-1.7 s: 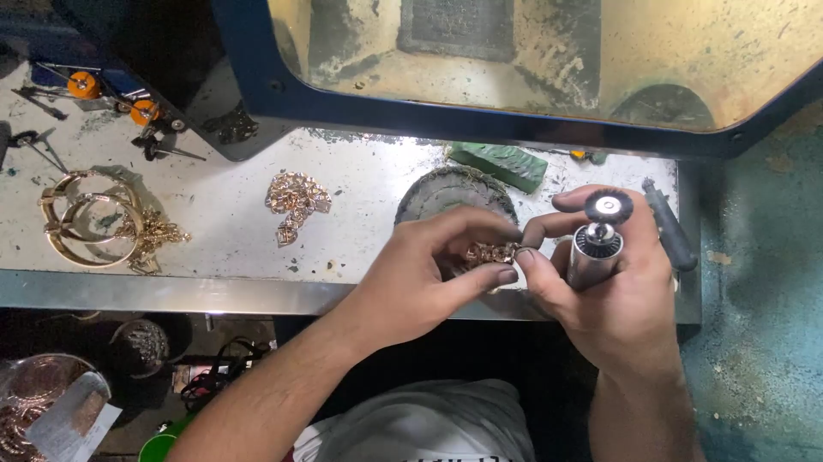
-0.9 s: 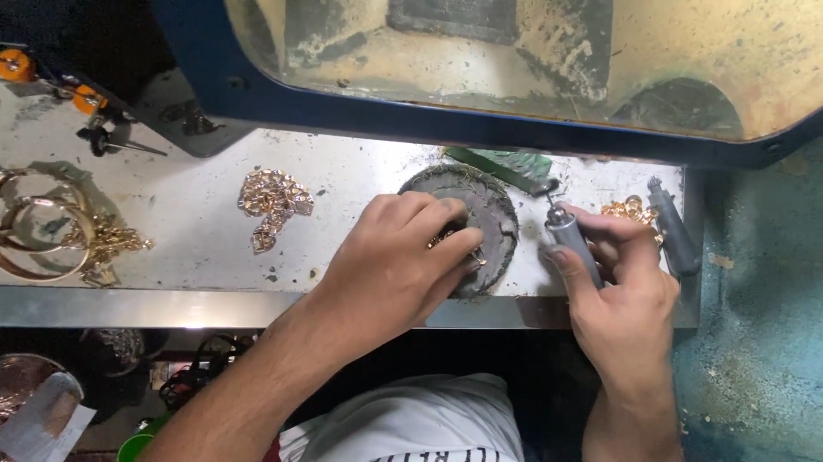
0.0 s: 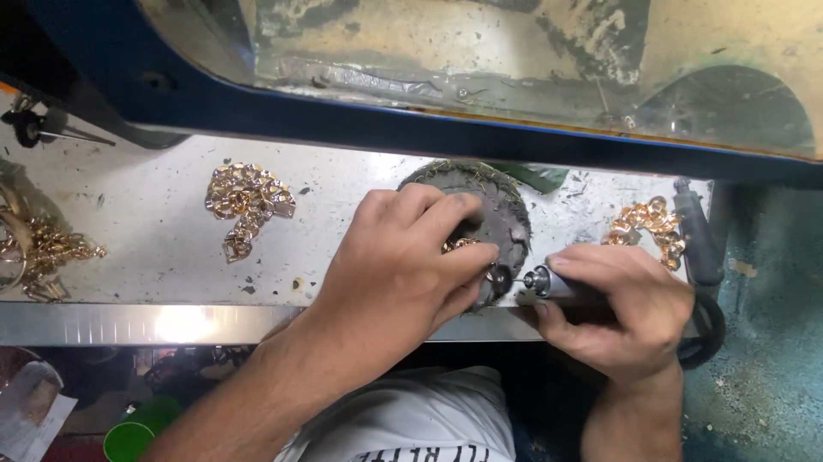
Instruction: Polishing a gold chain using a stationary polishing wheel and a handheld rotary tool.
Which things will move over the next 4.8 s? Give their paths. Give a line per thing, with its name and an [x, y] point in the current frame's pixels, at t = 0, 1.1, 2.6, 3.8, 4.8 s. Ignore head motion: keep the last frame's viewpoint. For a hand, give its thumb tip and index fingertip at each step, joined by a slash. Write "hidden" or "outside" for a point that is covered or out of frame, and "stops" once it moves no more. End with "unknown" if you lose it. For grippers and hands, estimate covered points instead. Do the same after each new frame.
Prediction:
gold link chain: [463, 245] [461, 247] [495, 264] [462, 255] [467, 251]
handheld rotary tool with brush wheel: [566, 285] [563, 277] [559, 257] [604, 256] [562, 290]
left hand: [474, 278]/[475, 263] [479, 276]/[472, 265] [479, 277]/[469, 269] [480, 271]/[482, 264] [474, 253]/[465, 266]
right hand: [532, 292]/[558, 260] [530, 288]/[557, 253] [512, 265]/[549, 215] [577, 265]/[610, 239] [524, 299]/[555, 267]

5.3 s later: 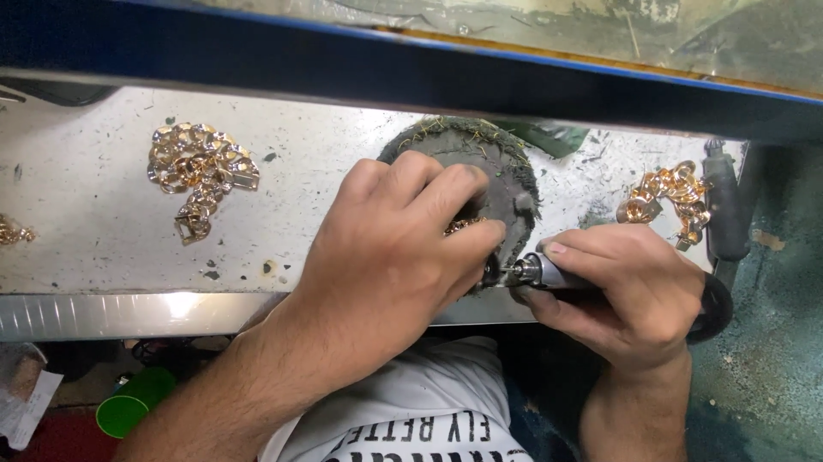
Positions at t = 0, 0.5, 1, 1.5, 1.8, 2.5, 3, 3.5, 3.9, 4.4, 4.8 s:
gold link chain: [460, 227] [485, 244] [487, 241] [461, 230] [459, 233] [465, 236] [490, 254] [506, 285] [542, 267] [488, 242] [491, 244]
handheld rotary tool with brush wheel: [563, 275] [572, 262] [571, 258] [575, 268] [584, 270] [581, 267] [627, 260] [644, 303] [632, 273] [619, 244] [617, 247]
left hand: [477, 224]/[469, 243] [482, 245]/[473, 240] [481, 266]/[457, 243] [478, 250]/[477, 256] [483, 242]/[453, 259] [480, 233]/[454, 266] [474, 258]/[483, 234] [540, 292]/[529, 281] [508, 278]/[497, 256] [435, 247]/[424, 220] [435, 244]/[425, 223]
right hand: [522, 285]/[556, 251] [527, 276]/[567, 235] [530, 267]/[565, 234] [534, 274]/[573, 242] [537, 278]/[585, 246] [541, 261]/[583, 248] [588, 263]/[653, 243] [544, 322]/[614, 233] [564, 278]/[601, 223] [566, 253]/[616, 196] [570, 252]/[621, 203]

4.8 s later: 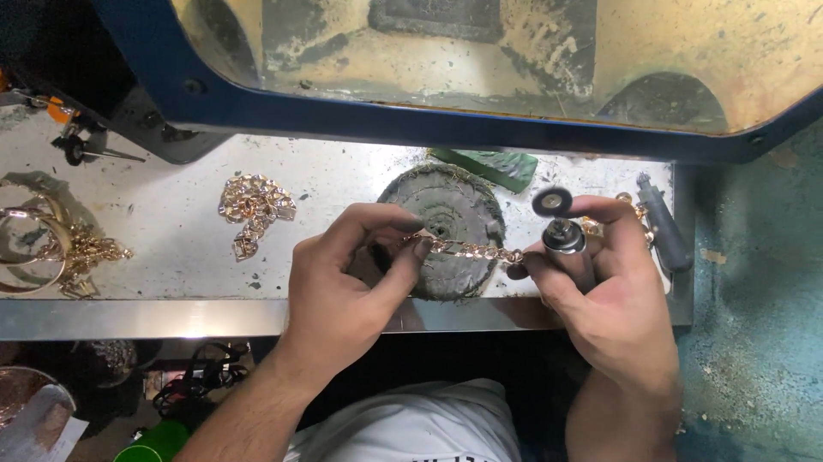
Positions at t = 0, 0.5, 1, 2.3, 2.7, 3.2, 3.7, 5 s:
gold link chain: [468, 249] [509, 267] [506, 279] [501, 270] [508, 278] [509, 269] [496, 274] [477, 297]
handheld rotary tool with brush wheel: [567, 250] [597, 249] [595, 275] [632, 291] [633, 291] [636, 295] [626, 294] [557, 286]
left hand: [424, 247]/[415, 229] [429, 277]/[472, 245] [480, 289]/[488, 271] [459, 277]/[476, 238] [475, 307]/[463, 286] [466, 286]/[458, 270] [486, 302]/[484, 249] [459, 276]/[472, 290]
right hand: [533, 257]/[565, 217] [561, 264]/[570, 224] [533, 293]/[541, 271] [567, 296]/[578, 263] [569, 292]/[580, 275] [578, 291]/[579, 277] [570, 291]/[568, 283] [492, 299]/[517, 259]

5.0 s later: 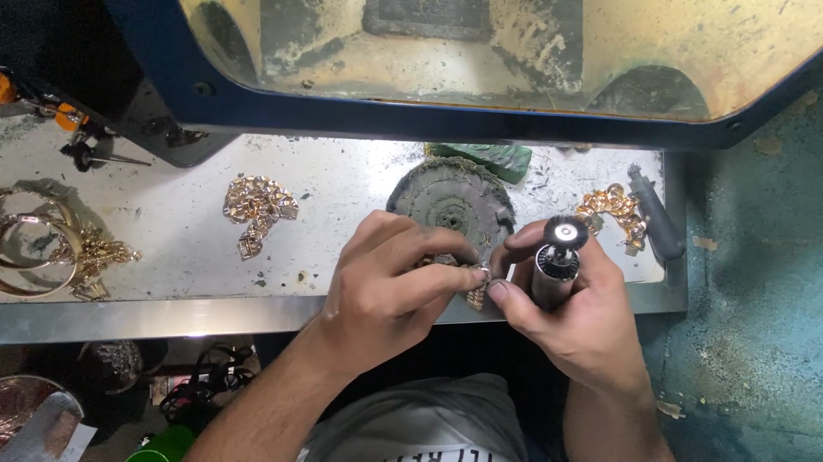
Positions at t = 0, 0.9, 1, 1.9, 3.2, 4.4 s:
gold link chain: [477, 285] [478, 276] [476, 282] [481, 249] hidden [486, 234]
handheld rotary tool with brush wheel: [554, 272] [576, 267] [570, 268] [552, 240] [548, 259] [579, 259]
left hand: [460, 264]/[473, 277] [496, 344]/[505, 223] [500, 322]/[510, 238] [471, 245]/[458, 248] [462, 229]/[455, 236] [463, 214]/[459, 228]
right hand: [492, 287]/[515, 248] [506, 284]/[537, 239] [499, 284]/[530, 241] [513, 249]/[560, 216] [523, 260]/[546, 238] [530, 256]/[564, 227]

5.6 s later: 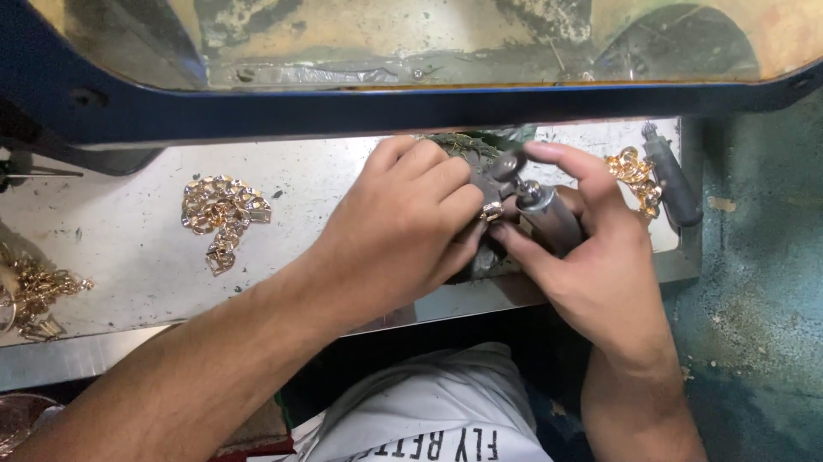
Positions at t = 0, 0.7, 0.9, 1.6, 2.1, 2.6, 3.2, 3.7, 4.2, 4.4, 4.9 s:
gold link chain: [491, 212] [487, 228] hidden hidden hidden hidden hidden [472, 229] [514, 234] [510, 217] [451, 211]
handheld rotary tool with brush wheel: [548, 216] [564, 216] [566, 271] [580, 258] [555, 261] [556, 261] [551, 256] [599, 249] [578, 241] [621, 233] [579, 249]
left hand: [481, 216]/[456, 222] [458, 221]/[446, 228] [454, 221]/[445, 238] [456, 220]/[441, 240] [442, 210]/[449, 243] [446, 203]/[451, 243] [450, 198]/[455, 234] [458, 216]/[442, 219] [491, 235]/[505, 225] [481, 235]/[500, 209] [416, 230]/[426, 208]
right hand: [496, 231]/[530, 150] [535, 215]/[583, 188] [537, 273]/[575, 247] [539, 266]/[587, 246] [517, 277]/[555, 251] [522, 273]/[558, 247] [517, 274]/[551, 243] [581, 244]/[622, 221] [504, 248]/[521, 230] [551, 225]/[564, 199] [533, 249]/[538, 232]

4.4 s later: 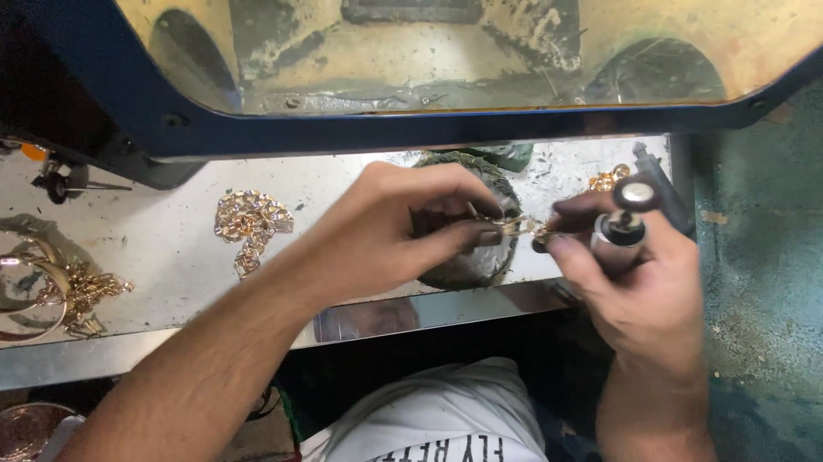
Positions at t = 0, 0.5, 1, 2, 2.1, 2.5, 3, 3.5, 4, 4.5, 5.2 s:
gold link chain: [514, 226] [461, 222] [481, 231] [457, 211] [460, 209] [457, 195] [474, 195] [473, 197] stops
handheld rotary tool with brush wheel: [617, 241] [581, 258] [598, 261] [581, 209] [565, 191] [591, 213] [580, 233] [587, 222] [547, 198] [588, 211] [556, 255]
left hand: [488, 240]/[505, 217] [429, 238]/[438, 218] [400, 217]/[375, 223] [492, 302]/[479, 267] [488, 271]/[462, 270] [483, 261]/[489, 249] [487, 262]/[494, 243] [493, 271]/[469, 256] [495, 251]/[480, 260] [489, 263]/[485, 243] [481, 278]/[480, 216]
right hand: [553, 235]/[564, 211] [538, 259]/[542, 243] [553, 261]/[553, 245] [560, 209]/[581, 179] [545, 194]/[558, 161] [566, 212]/[592, 180] [550, 238]/[578, 211] [554, 227]/[589, 191] [485, 221]/[542, 166] [551, 215]/[596, 185] [522, 266]/[551, 232]

